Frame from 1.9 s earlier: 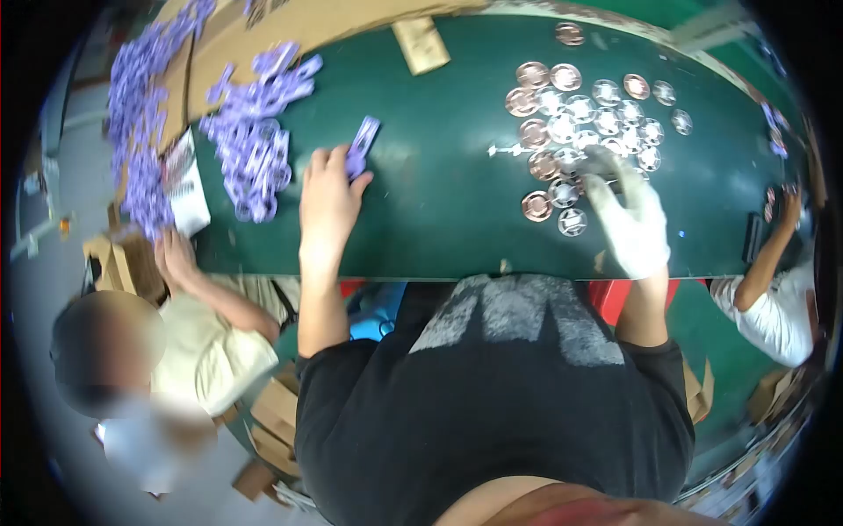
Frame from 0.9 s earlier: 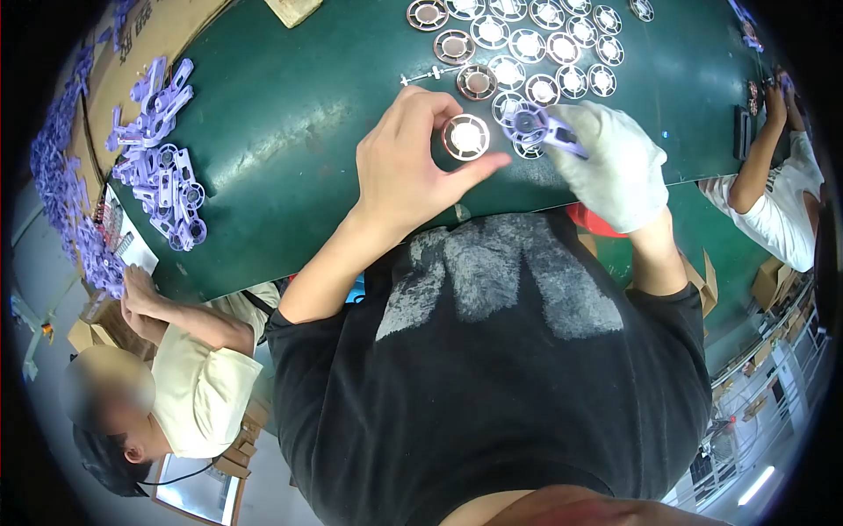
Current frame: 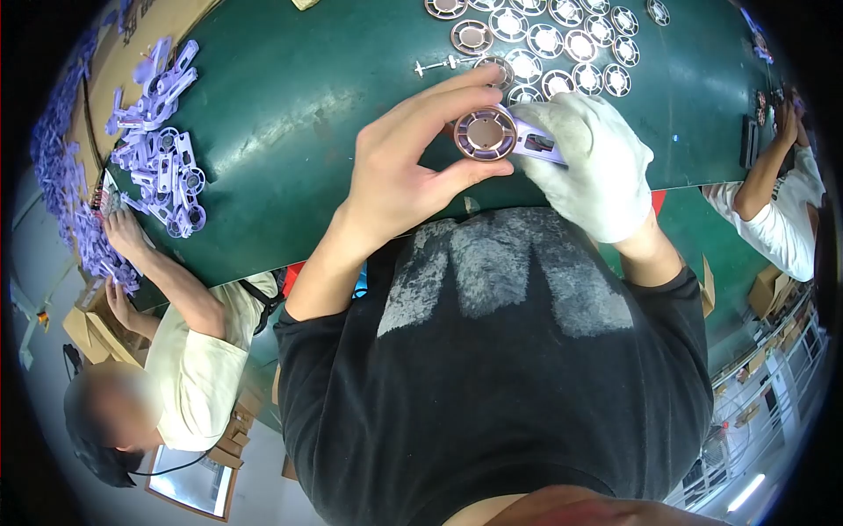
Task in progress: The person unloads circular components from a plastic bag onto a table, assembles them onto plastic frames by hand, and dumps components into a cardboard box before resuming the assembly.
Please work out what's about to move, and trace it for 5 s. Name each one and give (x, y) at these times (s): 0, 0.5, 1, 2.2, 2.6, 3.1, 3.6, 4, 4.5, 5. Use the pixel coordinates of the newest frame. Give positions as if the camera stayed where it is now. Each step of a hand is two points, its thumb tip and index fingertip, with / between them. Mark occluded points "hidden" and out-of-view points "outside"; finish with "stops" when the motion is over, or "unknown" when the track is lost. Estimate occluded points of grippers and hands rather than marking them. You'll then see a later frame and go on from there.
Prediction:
purple plastic fan frame: (522, 138) (527, 142) (509, 111) hidden hidden hidden hidden hidden hidden hidden
purple plastic fan frame: hidden hidden hidden (151, 55) (520, 138) (582, 102) (574, 100) (540, 121) (541, 118) (548, 119)
rose-gold round grille: hidden hidden hidden hidden hidden (489, 91) (489, 87) (517, 107) (506, 110) (509, 111)
rose-gold round grille: (493, 70) (493, 70) (493, 70) (493, 70) (493, 70) (509, 79) (527, 77) stops
left hand: (506, 171)/(501, 86) (499, 175)/(513, 97) (514, 126)/(520, 85) (151, 70)/(143, 78) (505, 129)/(485, 98) (498, 81)/(493, 60) (499, 110)/(484, 69) (515, 140)/(532, 120) (512, 146)/(524, 83) (511, 144)/(533, 78)
right hand: (519, 150)/(518, 106) (511, 162)/(507, 119) (500, 140)/(500, 105) (542, 116)/(536, 76) (550, 130)/(533, 93) (589, 115)/(603, 90) (583, 111)/(595, 89) (549, 133)/(552, 96) (537, 131)/(545, 91) (529, 143)/(536, 93)

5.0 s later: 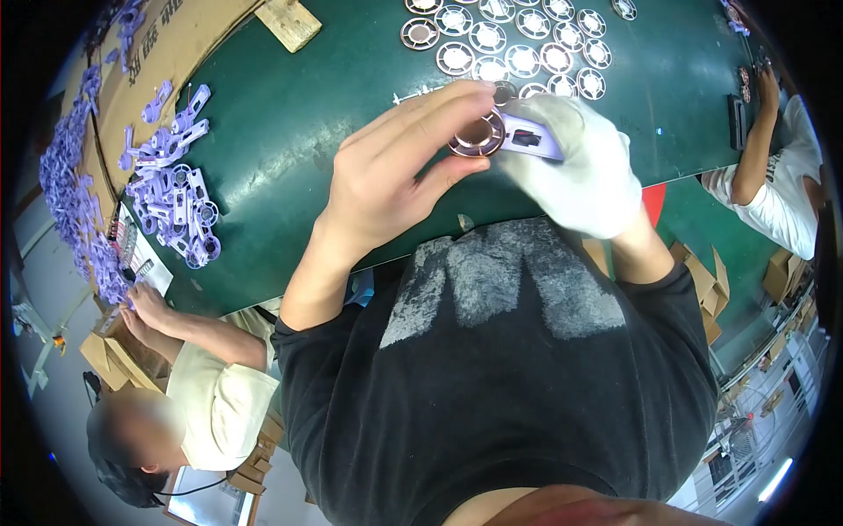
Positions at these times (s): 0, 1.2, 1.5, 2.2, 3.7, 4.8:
purple plastic fan frame: hidden hidden hidden hidden (466, 52) (497, 89)
rose-gold round grille: (526, 151) (526, 151) (526, 151) (526, 151) (526, 151) (466, 81)
right hand: (502, 159)/(505, 111) (613, 54)/(621, 21) (622, 68)/(624, 41) (589, 146)/(590, 96) (437, 68)/(410, 51) (474, 86)/(469, 62)

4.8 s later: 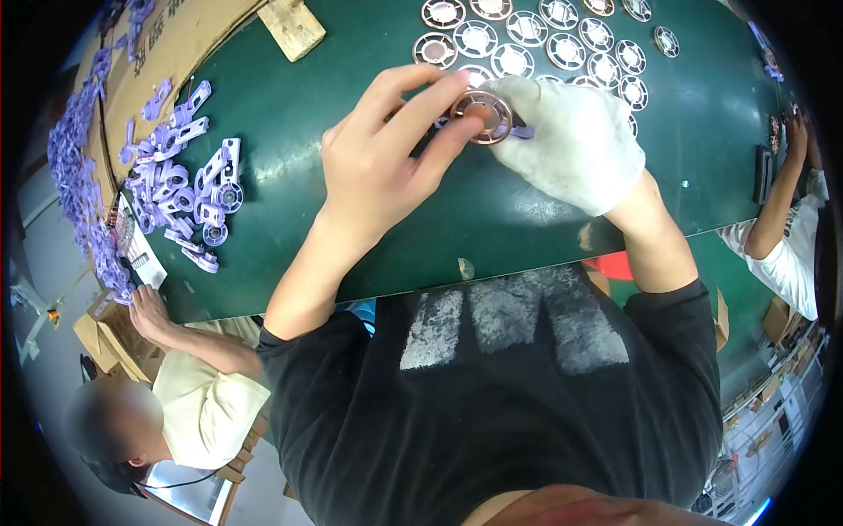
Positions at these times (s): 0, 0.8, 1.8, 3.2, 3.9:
purple plastic fan frame: (516, 130) (483, 155) (485, 161) hidden hidden
rose-gold round grille: (481, 117) (446, 155) (471, 176) hidden hidden
purple plastic fan frame: hidden hidden hidden (193, 144) (475, 110)
left hand: (448, 106)/(461, 76) (442, 186)/(435, 126) (482, 198)/(478, 123) (181, 151)/(178, 138) (450, 131)/(440, 56)
right hand: (489, 124)/(488, 93) (474, 156)/(468, 119) (467, 188)/(471, 146) (518, 62)/(507, 10) (484, 110)/(482, 52)

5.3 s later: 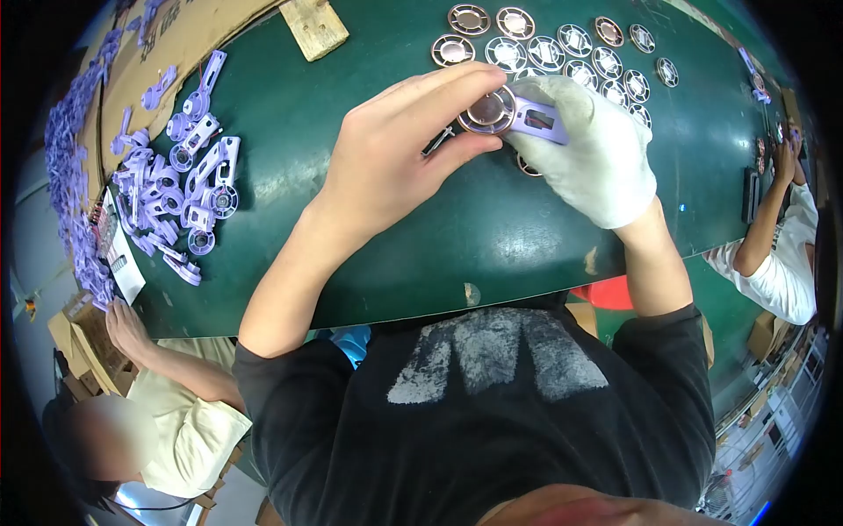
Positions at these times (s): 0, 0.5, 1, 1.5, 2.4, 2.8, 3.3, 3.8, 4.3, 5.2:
purple plastic fan frame: (524, 117) (518, 138) outside hidden hidden hidden hidden hidden hidden hidden
rose-gold round grille: (486, 109) (501, 150) outside hidden hidden hidden hidden hidden hidden hidden
purple plastic fan frame: (204, 87) (204, 87) (204, 87) (210, 72) (563, 65) (555, 110) (544, 105) outside hidden hidden
rose-gold round grille: (452, 51) (452, 51) (452, 51) (452, 51) (454, 53) (520, 97) (529, 117) outside hidden hidden
left hand: (480, 144)/(501, 75) (514, 162)/(531, 113) outside (213, 78)/(192, 70) (480, 80)/(464, 28) (524, 129)/(540, 61) (545, 132)/(566, 81) outside outside (395, 81)/(419, 35)
right hand: (511, 131)/(518, 87) (500, 170)/(507, 135) (558, 74)/(584, 16) (535, 91)/(535, 38) (568, 88)/(568, 68) (558, 134)/(542, 113) (522, 129)/(533, 105) (581, 52)/(602, 21) (568, 66)/(575, 32) (514, 128)/(508, 77)

